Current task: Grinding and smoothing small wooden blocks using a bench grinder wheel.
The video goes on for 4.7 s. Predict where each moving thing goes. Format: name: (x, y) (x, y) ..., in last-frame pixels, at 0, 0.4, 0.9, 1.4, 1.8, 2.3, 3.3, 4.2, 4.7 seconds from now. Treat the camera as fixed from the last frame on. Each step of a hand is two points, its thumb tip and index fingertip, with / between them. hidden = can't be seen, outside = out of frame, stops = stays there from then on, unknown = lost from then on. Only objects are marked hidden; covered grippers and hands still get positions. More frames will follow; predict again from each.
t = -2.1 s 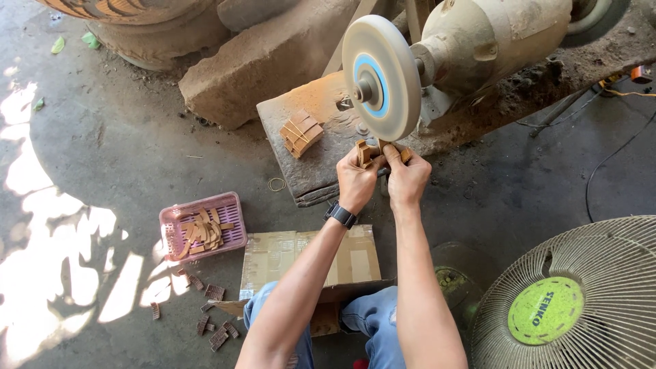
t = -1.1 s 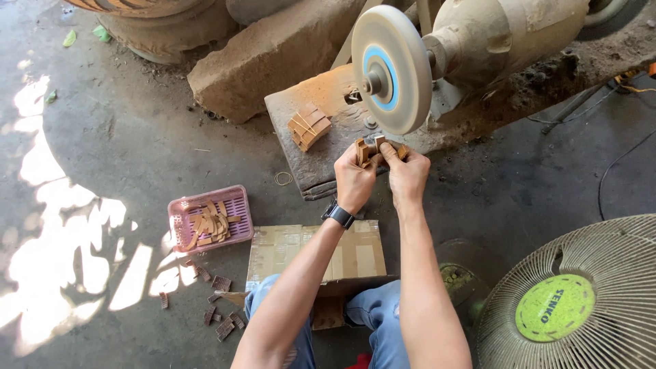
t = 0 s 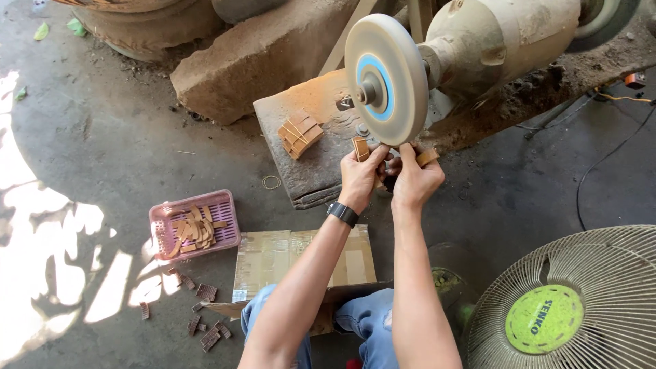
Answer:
stack of curved wooden pieces: (361, 149) (337, 157) (354, 150) (358, 147) (343, 155) (340, 155) (340, 150) (336, 154) (349, 151)
stack of curved wooden pieces: (426, 157) (395, 154) (412, 152) (414, 151) (396, 155) (394, 157) (411, 160) (397, 151) (402, 150)
small curved wooden piece: (395, 148) (368, 147) (389, 149) (390, 151) (374, 147) (372, 146) (376, 147) (368, 147) (378, 145)
left hand: (383, 146)/(384, 152) (360, 156)/(357, 156) (382, 149)/(378, 155) (385, 147)/(380, 151) (370, 156)/(365, 161) (367, 157)/(363, 160) (365, 149)/(365, 149) (361, 154)/(358, 152) (377, 154)/(374, 156)
right hand: (403, 140)/(403, 141) (376, 147)/(376, 147) (395, 149)/(390, 140) (396, 146)/(392, 137) (383, 155)/(379, 144) (381, 157)/(377, 146) (393, 157)/(393, 155) (382, 148)/(378, 148) (391, 149)/(386, 140)

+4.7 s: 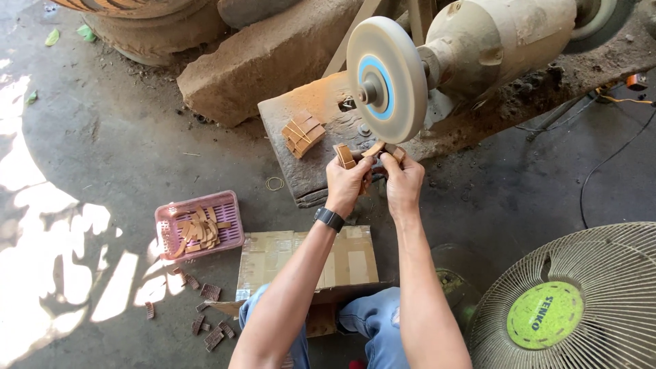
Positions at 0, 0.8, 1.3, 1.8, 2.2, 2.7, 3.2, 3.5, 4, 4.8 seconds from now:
stack of curved wooden pieces: (344, 156) (348, 159) (345, 159) (354, 171) (356, 172) (366, 170) (356, 164) stops
stack of curved wooden pieces: (397, 154) (403, 156) (401, 156) (416, 161) (389, 174) (415, 164) (404, 166) (407, 163) (398, 160) (400, 162)
small curved wooden piece: (373, 150) (377, 154) (374, 153) (401, 160) hidden hidden hidden hidden hidden hidden
small curved wooden piece: hidden hidden hidden hidden hidden (385, 174) (376, 158) (381, 153) (373, 151) (374, 152)
left hand: (372, 158)/(370, 160) (374, 158)/(371, 157) (372, 159)/(368, 159) (378, 181)/(373, 176) (376, 187)/(366, 182) (374, 171)/(381, 179) (378, 169)/(375, 166) (382, 165)/(379, 160) (375, 162)/(371, 156) (375, 164)/(373, 158)
right hand: (385, 153)/(380, 145) (387, 153)/(383, 146) (386, 154)/(383, 144) (395, 158)/(396, 165) (366, 183)/(366, 181) (395, 160)/(392, 161) (382, 162)/(381, 157) (386, 155)/(383, 151) (378, 152)/(377, 148) (380, 154)/(379, 149)

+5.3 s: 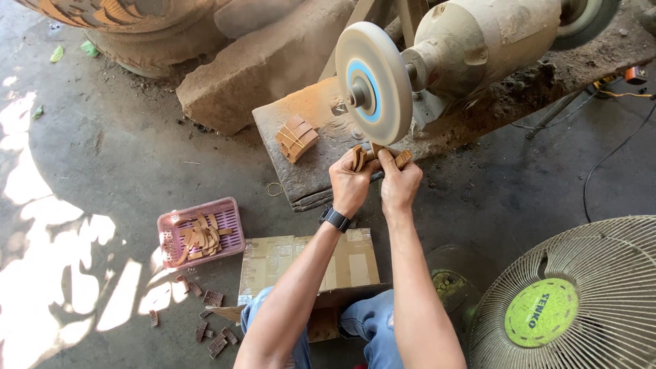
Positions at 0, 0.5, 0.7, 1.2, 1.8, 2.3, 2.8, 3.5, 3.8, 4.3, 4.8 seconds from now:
stack of curved wooden pieces: (358, 159) (361, 159) (362, 158) (364, 159) (359, 160) (351, 167) (341, 158) (345, 157) (339, 158) (349, 158) (350, 155)
stack of curved wooden pieces: (402, 159) (405, 160) (407, 160) (408, 160) (404, 159) (388, 163) (405, 161) (405, 161) (397, 158) (407, 163) (405, 161)
small curved wooden piece: (376, 150) (378, 150) (380, 151) (382, 152) (378, 152) (368, 164) (374, 150) (370, 150) (367, 151) (381, 155) (381, 154)
left hand: (377, 161)/(375, 156) (379, 161)/(376, 155) (381, 161)/(379, 156) (382, 162)/(381, 156) (379, 162)/(376, 157) (364, 170)/(356, 170) (364, 157)/(363, 163) (368, 155)/(367, 157) (360, 160)/(355, 159) (375, 159)/(370, 164) (376, 154)/(371, 161)
right hand: (383, 151)/(382, 148) (385, 150)/(384, 148) (386, 150)/(385, 148) (389, 151)/(389, 148) (385, 150)/(385, 150) (366, 162)/(366, 158) (381, 151)/(381, 148) (384, 147)/(384, 145) (374, 153)/(375, 150) (387, 155)/(384, 147) (387, 152)/(384, 144)

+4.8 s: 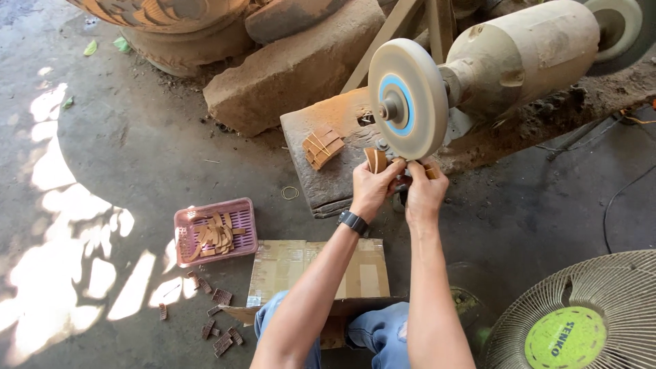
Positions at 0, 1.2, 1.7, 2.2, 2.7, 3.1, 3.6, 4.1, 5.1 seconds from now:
stack of curved wooden pieces: (430, 170) (429, 174) (438, 169) (427, 167) (419, 167) (423, 167) (429, 166) (432, 171) (449, 181)
small curved wooden piece: (406, 162) (394, 165) (403, 154) (394, 157) (392, 156) (396, 156) (399, 155) (400, 158) hidden
left hand: (402, 161)/(396, 168) (391, 165)/(390, 170) (397, 159)/(395, 163) (388, 163)/(383, 165) (389, 163)/(382, 166) (393, 163)/(385, 166) (397, 160)/(390, 163) (399, 162)/(392, 166) (378, 170)/(384, 181)
right hand: (412, 160)/(409, 152) (403, 172)/(405, 165) (417, 154)/(417, 153) (408, 159)/(405, 156) (402, 162)/(397, 156) (407, 161)/(403, 152) (411, 159)/(408, 149) (412, 163)/(409, 155) (426, 169)/(421, 169)

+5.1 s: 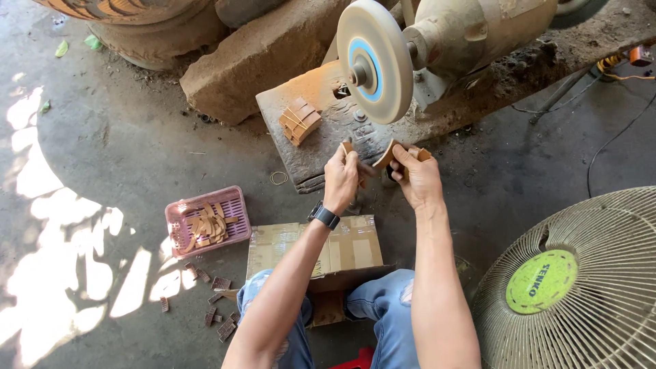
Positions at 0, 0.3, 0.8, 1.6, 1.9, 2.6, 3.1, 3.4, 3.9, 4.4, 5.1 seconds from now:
stack of curved wooden pieces: (346, 150) (358, 152) (363, 147) stops
stack of curved wooden pieces: (420, 155) (418, 153) (402, 150) (396, 149) (397, 150) (400, 150) stops
small curved wooden piece: (385, 156) (388, 152) (375, 139) stops
left hand: (352, 151)/(359, 162) (376, 158)/(372, 157) (377, 153)/(369, 147) (370, 152)/(365, 145) (369, 152)/(365, 145) (373, 153)/(371, 144) (375, 153)/(374, 143) (378, 152)/(376, 141) (380, 151)/(376, 144) stops
right hand: (397, 146)/(393, 146) (393, 146)/(392, 144) (380, 141)/(380, 139) (376, 139)/(374, 135) (376, 139)/(375, 135) (380, 138)/(379, 136) stops

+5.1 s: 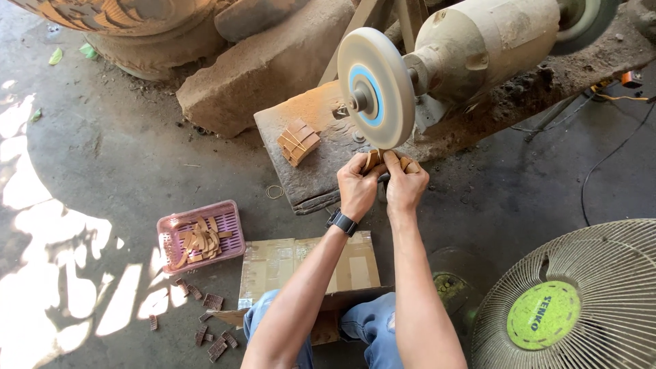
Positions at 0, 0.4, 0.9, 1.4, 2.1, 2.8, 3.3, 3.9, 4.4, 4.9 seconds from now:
stack of curved wooden pieces: (370, 161) (360, 165) (350, 163) (350, 153) (358, 152) (363, 152) (365, 150) (364, 154) (363, 155) (349, 164)
left hand: (383, 166)/(379, 159) (372, 170)/(362, 167) (369, 169)/(359, 171) (362, 154)/(362, 154) (371, 154)/(369, 157) (381, 154)/(376, 158) (382, 151)/(378, 157) (382, 156)/(378, 162) (384, 157)/(379, 161) (371, 168)/(364, 171)
right hand: (390, 152)/(389, 151) (379, 158)/(379, 156) (380, 163)/(379, 163) (377, 148)/(380, 147) (389, 148)/(389, 148) (390, 153)/(389, 143) (392, 152)/(391, 141) (389, 157)/(389, 144) (392, 159)/(393, 147) (385, 161)/(385, 159)

